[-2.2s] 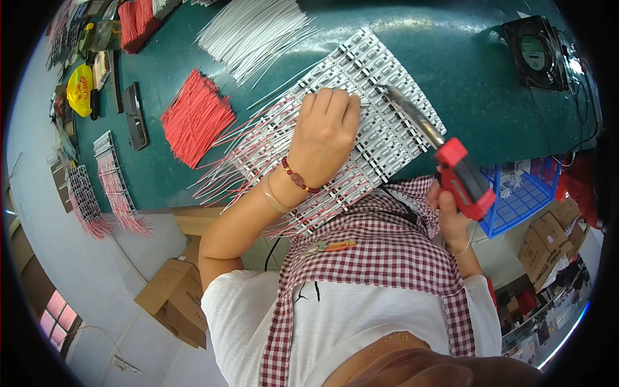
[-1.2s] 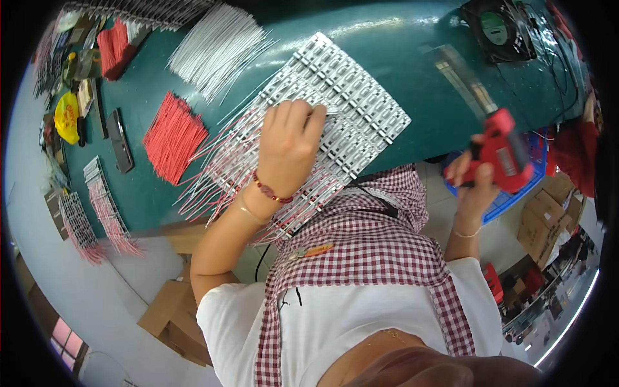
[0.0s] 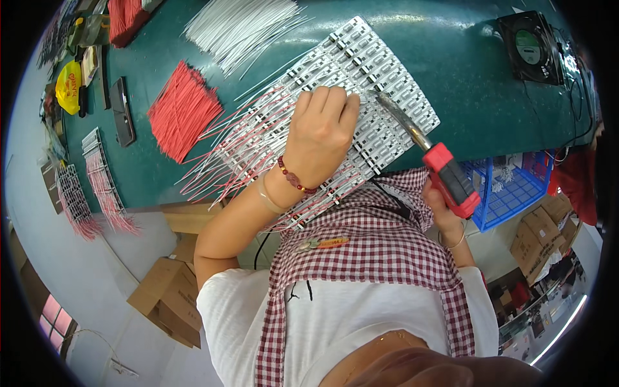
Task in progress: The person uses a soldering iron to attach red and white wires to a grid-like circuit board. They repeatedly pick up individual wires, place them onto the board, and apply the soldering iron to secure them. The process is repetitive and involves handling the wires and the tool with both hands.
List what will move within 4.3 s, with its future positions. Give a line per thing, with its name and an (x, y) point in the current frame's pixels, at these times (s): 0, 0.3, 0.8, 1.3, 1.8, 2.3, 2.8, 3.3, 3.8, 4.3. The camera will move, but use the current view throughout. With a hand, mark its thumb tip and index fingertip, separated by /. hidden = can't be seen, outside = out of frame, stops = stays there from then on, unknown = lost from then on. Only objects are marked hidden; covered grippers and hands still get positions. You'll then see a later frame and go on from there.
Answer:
red soldering gun: (441, 164) (453, 167) (441, 169) (444, 169) (435, 169) (447, 173) (442, 177) (448, 178) (445, 180) (442, 183)
small bunch of white wires: (364, 99) (361, 96) (368, 106) (366, 102) (368, 109) (365, 103) (374, 114) (372, 112) (380, 121) (379, 123)
left hand: (345, 114)/(357, 97) (344, 113)/(355, 95) (349, 123)/(363, 104) (348, 119)/(359, 103) (346, 122)/(360, 107) (346, 120)/(359, 104) (352, 129)/(367, 111) (353, 127)/(365, 112) (359, 137)/(374, 121) (360, 136)/(374, 120)
right hand: (422, 190)/(425, 178) (429, 192)/(431, 179) (422, 194)/(424, 185) (423, 196)/(426, 183) (419, 195)/(423, 182) (425, 200)/(427, 190) (425, 202)/(426, 190) (427, 203)/(430, 191) (426, 206)/(428, 197) (426, 206)/(429, 196)

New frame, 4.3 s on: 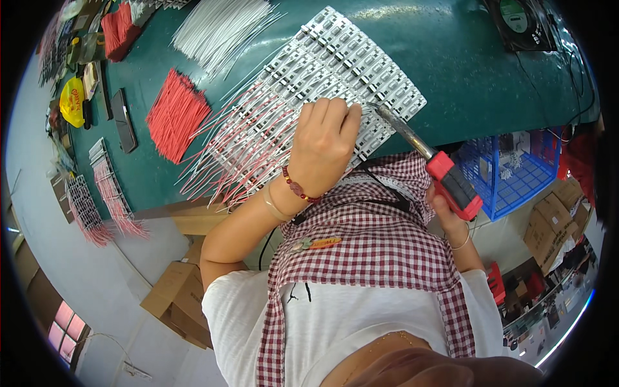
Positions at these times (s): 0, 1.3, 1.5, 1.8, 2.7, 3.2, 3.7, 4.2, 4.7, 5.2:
red soldering gun: (442, 169) (449, 170) (449, 173) (444, 173) (447, 181) (450, 185) (450, 189) (454, 192) (453, 190) (479, 167)
small bunch of white wires: (365, 109) (365, 107) (368, 107) (370, 114) (377, 121) (376, 121) (383, 129) (382, 128) (379, 126) (353, 134)
left hand: (346, 125)/(359, 107) (348, 122)/(357, 105) (348, 125)/(360, 109) (350, 130)/(363, 115) (358, 137)/(371, 121) (358, 134)/(370, 121) (366, 141)/(377, 128) (366, 140)/(376, 128) (365, 138)/(374, 126) (335, 146)/(340, 136)
right hand: (426, 194)/(429, 184) (429, 199)/(430, 187) (429, 200)/(430, 188) (426, 201)/(428, 190) (429, 207)/(430, 196) (431, 209)/(433, 198) (431, 212)/(433, 203) (433, 212)/(435, 205) (431, 213)/(432, 204) (468, 196)/(458, 162)

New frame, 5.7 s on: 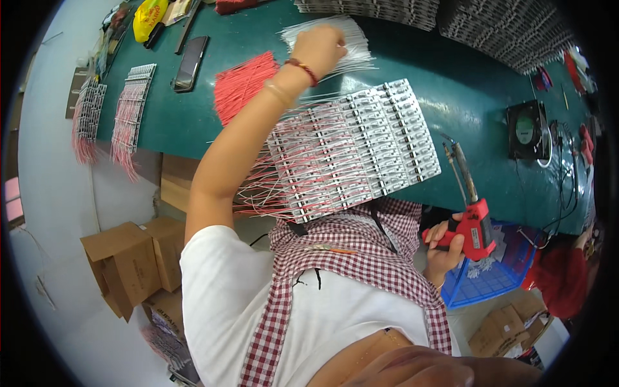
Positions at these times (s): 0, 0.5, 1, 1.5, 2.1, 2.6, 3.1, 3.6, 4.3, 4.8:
red soldering gun: (476, 218) (482, 207) (481, 204) (480, 210) (468, 176) (440, 153) (435, 159) (450, 163) (436, 172) (447, 172)
small bunch of red wires: hidden (268, 63) (244, 37) (287, 68) (316, 82) (317, 100) (318, 100) (321, 88) (320, 107) (322, 100)
left hand: (339, 47)/(336, 43) (267, 65)/(264, 63) (239, 40)/(246, 42) (283, 57)/(291, 43) (367, 99)/(366, 95) (365, 104)/(375, 97) (367, 105)/(377, 98) (368, 100)/(376, 92) (369, 112)/(380, 106) (368, 110)/(379, 103)
right hand: (464, 237)/(458, 214) (471, 226)/(463, 204) (470, 224)/(461, 200) (468, 230)/(460, 206) (465, 199)/(449, 181) (425, 176)/(425, 180) (418, 184)/(424, 179) (437, 182)/(436, 172) (423, 193)/(424, 188) (436, 191)/(433, 180)

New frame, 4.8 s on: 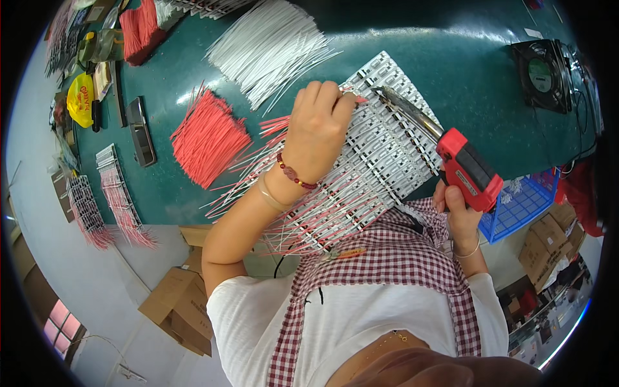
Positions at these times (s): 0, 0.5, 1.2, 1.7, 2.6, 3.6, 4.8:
red soldering gun: (457, 155) (449, 160) (445, 162) (467, 167) (453, 172) (454, 175) (458, 184)
small bunch of red wires: (285, 124) (293, 140) (293, 147) (291, 144) (297, 156) (303, 155) (310, 168)
left hand: (344, 109)/(353, 97) (351, 120)/(360, 108) (350, 120)/(361, 106) (350, 117)/(359, 103) (357, 127)/(366, 117) (362, 134)/(374, 123) (368, 142)/(380, 128)
right hand: (449, 189)/(443, 163) (439, 192)/(437, 178) (433, 195)/(433, 187) (460, 201)/(452, 169) (434, 204)/(436, 192) (442, 208)/(441, 196) (443, 216)/(441, 201)

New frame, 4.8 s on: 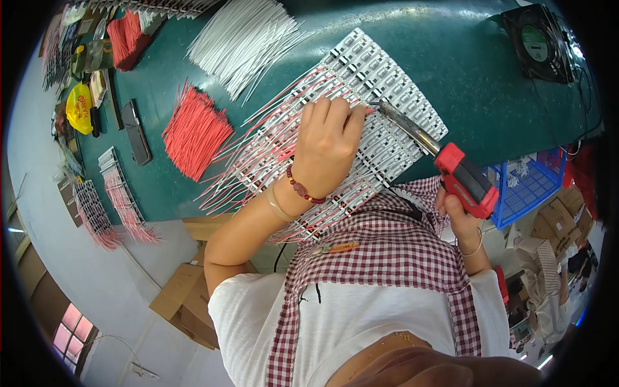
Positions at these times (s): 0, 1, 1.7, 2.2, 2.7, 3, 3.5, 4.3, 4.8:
red soldering gun: (455, 164) (455, 171) (449, 172) (465, 176) (457, 177) (461, 179) (449, 152) (459, 170) (461, 173)
small bunch of red wires: (291, 153) (298, 159) (297, 166) (298, 170) (303, 170) (304, 155) (344, 194) (304, 170) (303, 175)
left hand: (351, 123)/(361, 108) (359, 131)/(368, 116) (363, 126)/(365, 120) (362, 123)/(363, 119) (368, 135)/(369, 127) (365, 130)/(371, 124) (416, 203)/(426, 196) (364, 135)/(373, 125) (365, 127)/(367, 124)
right hand: (440, 199)/(438, 183) (440, 202)/(438, 191) (437, 201)/(436, 188) (450, 208)/(445, 200) (442, 207)/(439, 203) (447, 209)/(442, 199) (434, 202)/(428, 163) (447, 199)/(445, 176) (444, 202)/(443, 192)

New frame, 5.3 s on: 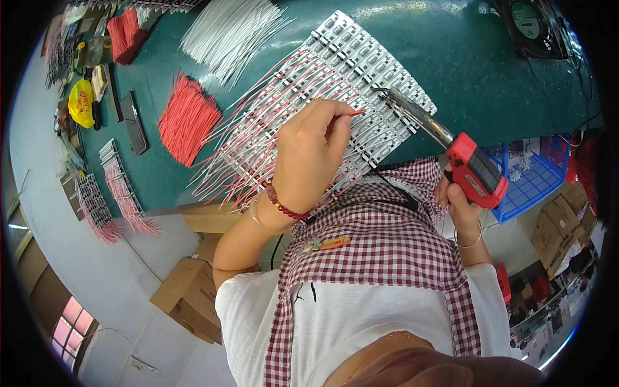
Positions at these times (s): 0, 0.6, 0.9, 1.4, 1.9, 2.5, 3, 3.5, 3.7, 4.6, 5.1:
red soldering gun: (465, 158) (466, 153) (467, 151) (456, 156) (456, 166) (463, 165) (458, 170) (460, 175) (463, 175) (464, 181) (454, 184)
small bunch of red wires: (354, 113) (342, 103) (354, 120) (288, 153) (289, 155) (290, 157) (293, 159) (295, 161) (294, 159) (374, 118) (379, 126)
left hand: (344, 118)/(343, 108) (342, 110)/(343, 114) (343, 119)/(346, 117) (346, 123)/(358, 103) (347, 122)/(360, 104) (349, 119)/(357, 106) (354, 124)/(365, 111) (356, 124)/(364, 113) (357, 122)/(364, 112) (362, 127)/(369, 119) (371, 131)/(374, 129)
right hand: (449, 187)/(446, 164) (452, 183)/(446, 161) (455, 183)/(447, 160) (442, 186)/(441, 164) (434, 194)/(436, 181) (439, 196)/(442, 179) (437, 200)/(438, 190) (437, 202)/(440, 191) (439, 204)/(440, 194) (440, 208)/(441, 200) (435, 209)/(439, 200)

